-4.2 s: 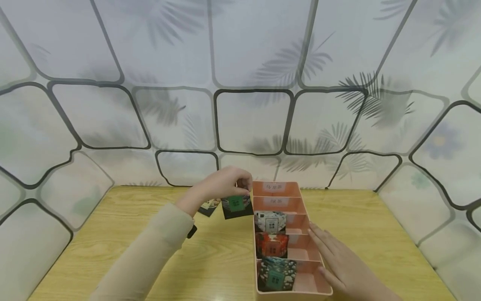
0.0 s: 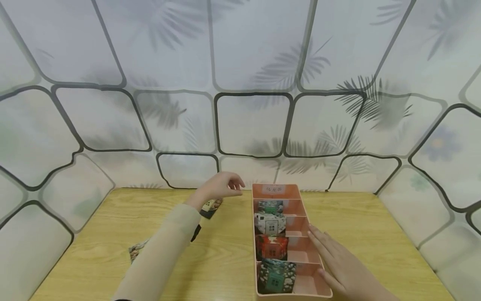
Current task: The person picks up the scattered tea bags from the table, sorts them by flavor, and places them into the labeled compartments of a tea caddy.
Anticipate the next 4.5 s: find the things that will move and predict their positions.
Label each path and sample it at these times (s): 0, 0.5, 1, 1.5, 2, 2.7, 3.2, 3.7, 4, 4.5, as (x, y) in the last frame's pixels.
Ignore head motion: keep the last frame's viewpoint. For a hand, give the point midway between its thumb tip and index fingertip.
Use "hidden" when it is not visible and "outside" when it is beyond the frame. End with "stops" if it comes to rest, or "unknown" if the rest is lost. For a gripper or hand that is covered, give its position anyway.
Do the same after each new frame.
left hand: (243, 190) (225, 190) (213, 191) (206, 194) stops

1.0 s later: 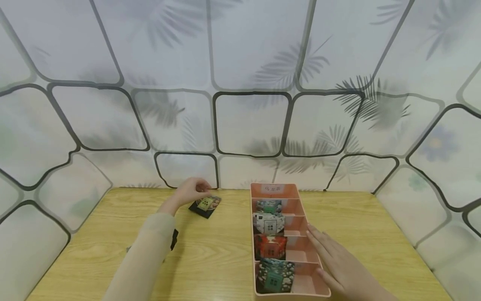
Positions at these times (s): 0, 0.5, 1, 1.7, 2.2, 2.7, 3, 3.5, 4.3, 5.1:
dark tea bag with yellow label: (205, 204) (205, 204) (205, 204) (205, 204) (205, 204) (206, 204) (205, 204) (205, 204) (207, 199) (226, 185)
left hand: (211, 191) (204, 194) (201, 195) (202, 196) (205, 197) (205, 197) (205, 196) (202, 195) (204, 187) (221, 175)

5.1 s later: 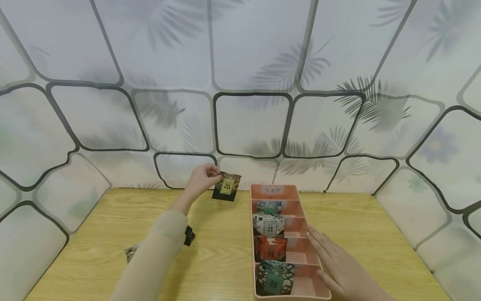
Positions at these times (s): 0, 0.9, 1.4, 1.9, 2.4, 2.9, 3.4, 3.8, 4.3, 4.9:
dark tea bag with yellow label: (226, 186) (259, 178) (266, 183) (263, 186) (265, 190) stops
left hand: (221, 176) (250, 170) (258, 175) (254, 181) (256, 184) (256, 183) (255, 180) (254, 178) (239, 182) (214, 194)

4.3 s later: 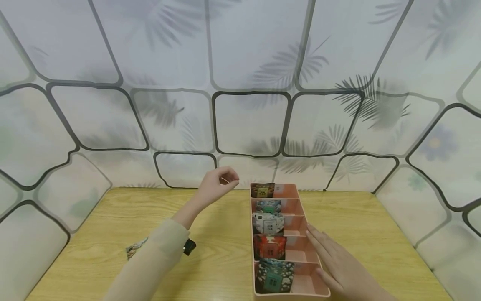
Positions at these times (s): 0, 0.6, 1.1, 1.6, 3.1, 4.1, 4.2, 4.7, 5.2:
dark tea bag with yellow label: (135, 249) (135, 249) (135, 249) (135, 249) (135, 249) (145, 256) (146, 256) (151, 255) (159, 252)
left hand: (239, 181) (214, 193) (187, 201) (163, 212) (143, 240) (145, 247) (146, 247) (151, 244) (157, 238)

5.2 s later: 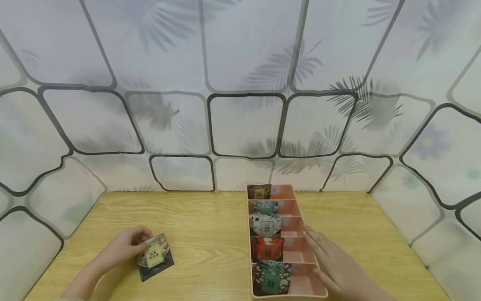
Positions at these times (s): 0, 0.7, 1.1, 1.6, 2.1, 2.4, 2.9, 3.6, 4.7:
dark tea bag with yellow label: (155, 257) (171, 239) (187, 220) (203, 201) (218, 189) (226, 185) (242, 179) (259, 182) (260, 192)
left hand: (153, 241) (170, 226) (186, 207) (202, 190) (215, 178) (224, 175) (239, 169) (257, 171) (260, 186)

